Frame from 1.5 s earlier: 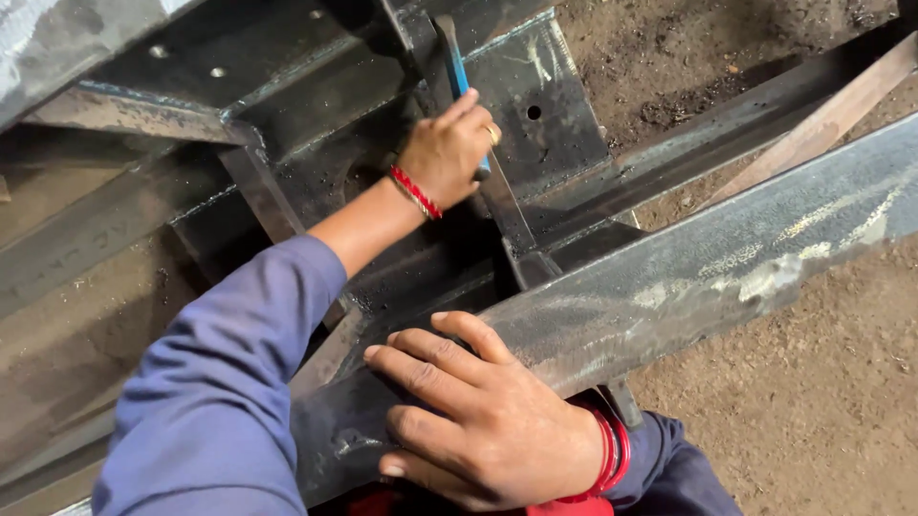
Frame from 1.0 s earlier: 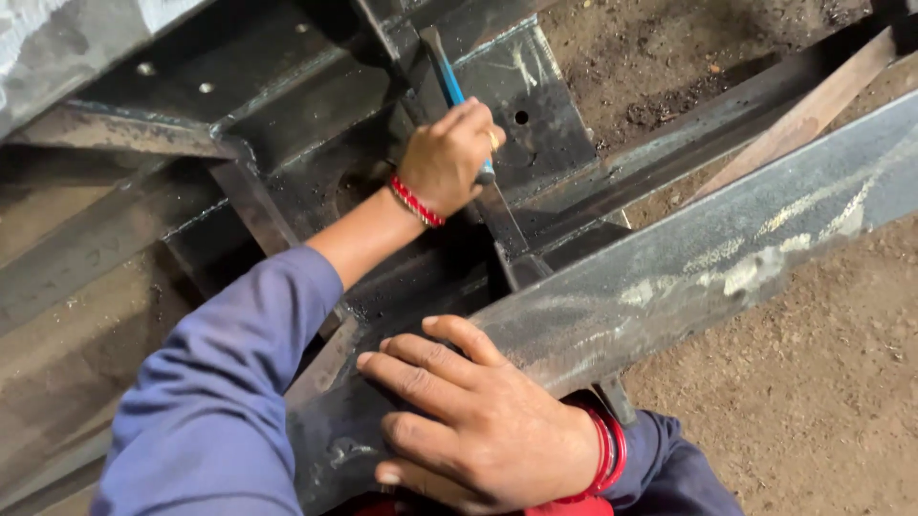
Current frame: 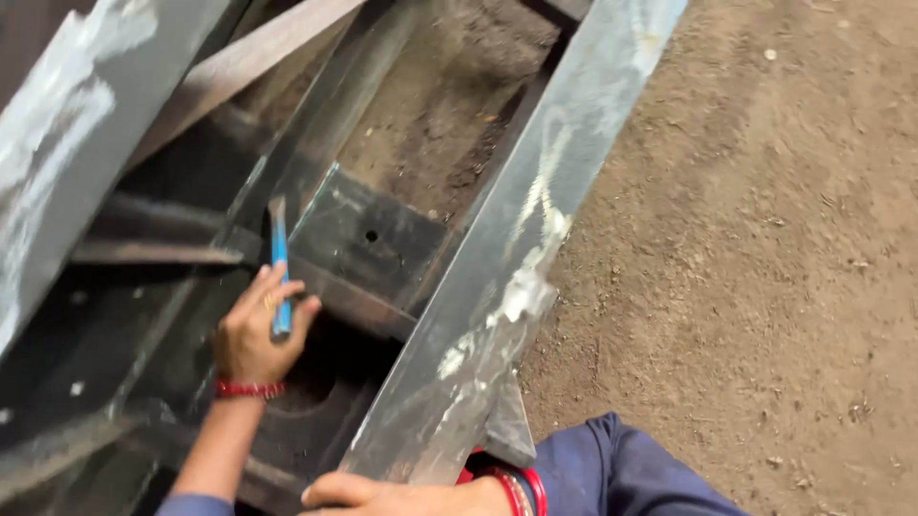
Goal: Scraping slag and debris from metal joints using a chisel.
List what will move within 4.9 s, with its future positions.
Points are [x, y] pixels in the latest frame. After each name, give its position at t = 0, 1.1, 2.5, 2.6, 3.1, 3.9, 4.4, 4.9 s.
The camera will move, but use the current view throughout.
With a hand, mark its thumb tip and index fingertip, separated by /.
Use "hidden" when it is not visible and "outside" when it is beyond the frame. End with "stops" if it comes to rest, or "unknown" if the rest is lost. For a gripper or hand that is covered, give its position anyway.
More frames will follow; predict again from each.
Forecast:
blue steel chisel: [280, 261] [260, 250] [273, 252] [272, 251] [272, 248] [267, 244] [265, 244] [203, 238]
left hand: [314, 295]/[302, 284] [266, 287]/[271, 280] [281, 286]/[280, 281] [280, 286]/[280, 280] [276, 284]/[281, 279] [275, 285]/[279, 280] [274, 283]/[278, 279] [173, 271]/[173, 254]

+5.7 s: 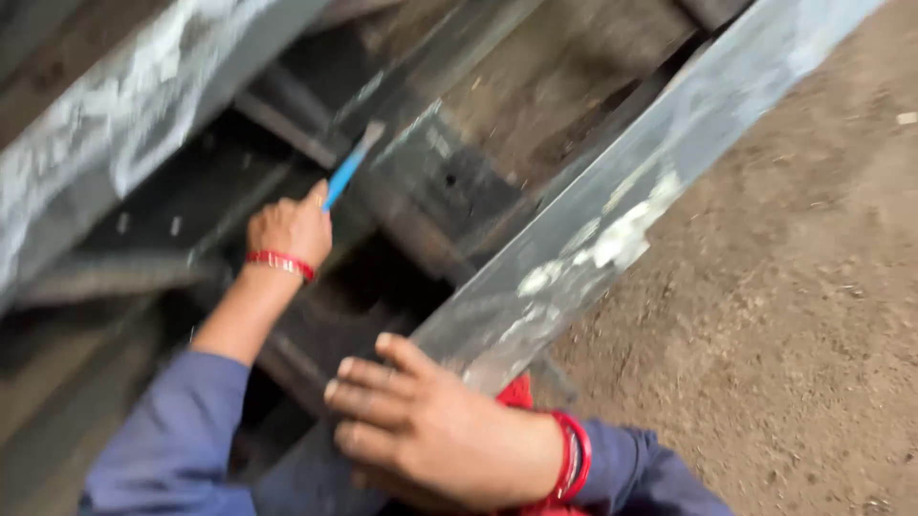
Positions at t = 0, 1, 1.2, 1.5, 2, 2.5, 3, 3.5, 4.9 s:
blue steel chisel: [339, 181] [366, 181] [371, 165] [321, 226] [357, 137] [363, 171] [379, 192] [423, 146] [434, 146]
left hand: [327, 209]/[325, 184] [354, 209]/[350, 202] [356, 196]/[355, 188] [294, 266]/[297, 249] [344, 179]/[341, 157] [356, 202]/[351, 195] [367, 218]/[367, 205] [404, 175]/[404, 164] [429, 175]/[429, 191]
right hand: [362, 469]/[342, 430] [340, 505]/[337, 459] [351, 488]/[330, 468] [341, 466]/[329, 451] [358, 493]/[339, 474] [339, 494]/[332, 440] [347, 499]/[350, 447] [342, 505]/[345, 453] [365, 500]/[361, 461]

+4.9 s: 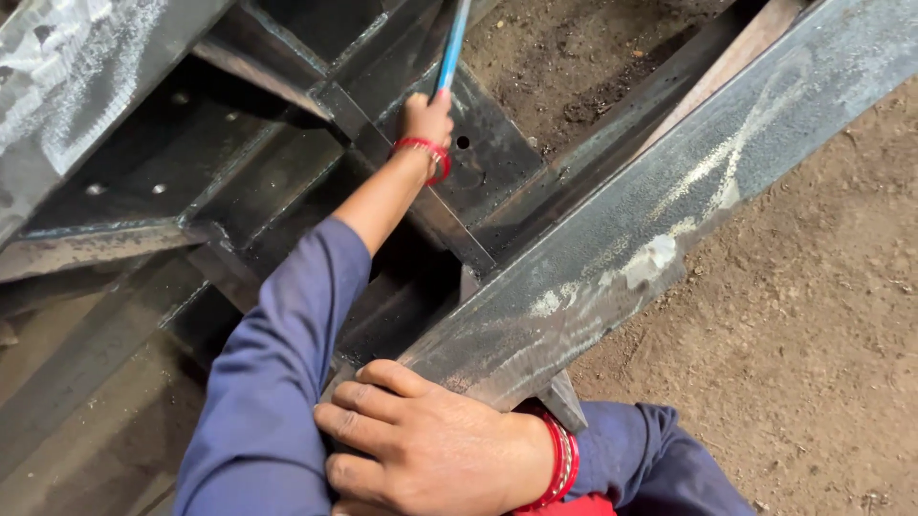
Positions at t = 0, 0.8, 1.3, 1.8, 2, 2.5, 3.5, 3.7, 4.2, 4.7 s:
blue steel chisel: [450, 57] [440, 92] [384, 128] [478, 34] [436, 80] [449, 104] [464, 219] [449, 218] [443, 247] [485, 238]
left hand: [444, 95]/[442, 116] [434, 123]/[432, 148] [372, 169]/[363, 145] [448, 77]/[454, 49] [421, 116]/[424, 94] [428, 142]/[432, 111] [440, 243]/[440, 226] [419, 238]/[420, 235] [429, 259]/[421, 263] [467, 259]/[466, 258]
right hand: [353, 510]/[350, 465] [362, 495]/[359, 463] [359, 507]/[362, 456] [379, 492]/[367, 453] [395, 491]/[377, 446] [403, 490]/[390, 452] [576, 283]/[559, 243] [547, 240]/[562, 222] [579, 284]/[593, 267] [572, 275]/[587, 256]

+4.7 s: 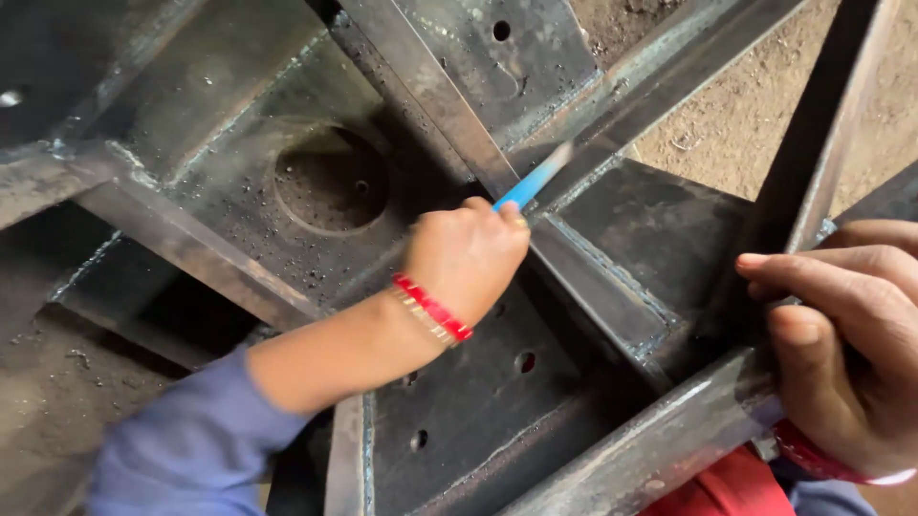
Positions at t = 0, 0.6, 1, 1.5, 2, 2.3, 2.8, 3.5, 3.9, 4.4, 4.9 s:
blue steel chisel: [522, 192] [586, 136] [635, 128] [603, 143] [591, 144] [558, 168] [590, 151] [619, 144] [611, 133] [587, 143] [647, 134]
left hand: [499, 220]/[494, 217] [547, 175]/[555, 165] [597, 150]/[600, 139] [564, 178]/[575, 141] [544, 183]/[572, 137] [511, 202]/[538, 159] [538, 187]/[570, 142] [572, 172]/[597, 127] [572, 163]/[594, 122] [555, 156]/[570, 139] [621, 162]/[625, 137]
right hand: [779, 303]/[770, 264] [642, 496]/[618, 406] outside/[589, 512] outside outside outside outside outside outside outside outside

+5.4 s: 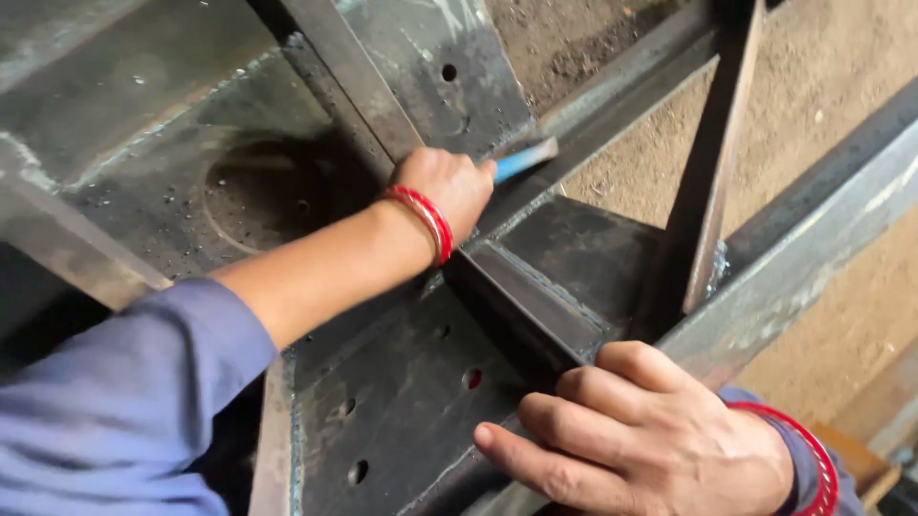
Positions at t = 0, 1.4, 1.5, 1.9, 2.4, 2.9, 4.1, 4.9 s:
blue steel chisel: [505, 168] [565, 122] [576, 112] [548, 121] [542, 119] [523, 115] [533, 94] [542, 95]
left hand: [467, 189]/[474, 176] [531, 146]/[542, 116] [543, 135]/[555, 105] [520, 150]/[527, 111] [505, 147]/[522, 116] [500, 130]/[518, 112] [530, 106]/[494, 83] [527, 114]/[494, 88]
right hand: [560, 475]/[493, 435] [542, 507]/[491, 503] [542, 502]/[494, 501] outside/[512, 499] outside/[522, 499] [573, 515]/[517, 497] [585, 484]/[510, 500] [577, 485]/[508, 498]

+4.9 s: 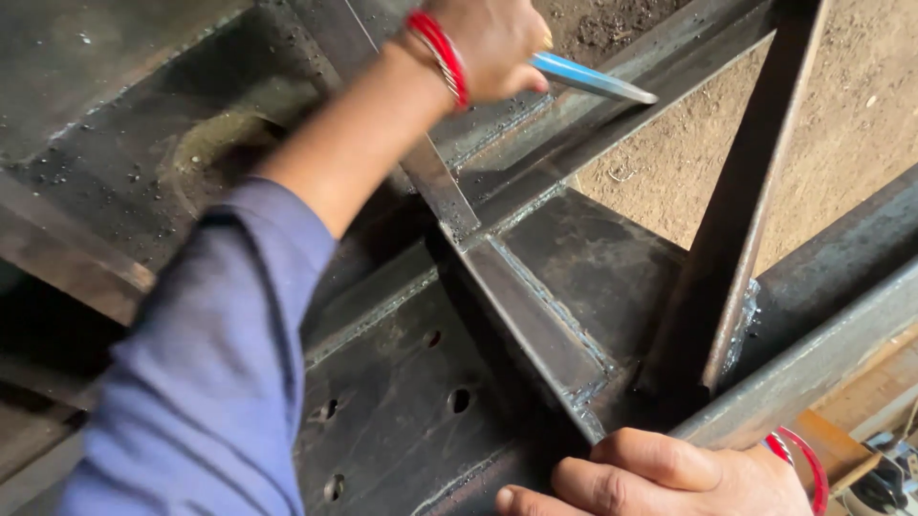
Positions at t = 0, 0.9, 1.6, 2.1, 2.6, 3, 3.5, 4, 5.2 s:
blue steel chisel: [567, 72] [543, 112] [508, 91] [532, 112] [542, 113] [541, 107] [549, 114] [461, 158] hidden
left hand: [549, 91]/[516, 59] [498, 137]/[483, 109] [487, 108]/[471, 77] [500, 138]/[473, 108] [507, 143]/[485, 108] [510, 132]/[486, 98] [514, 101]/[508, 89] [457, 141]/[417, 92] [515, 0]/[506, 54]
right hand: [594, 483]/[523, 494] [606, 496]/[543, 504] unknown

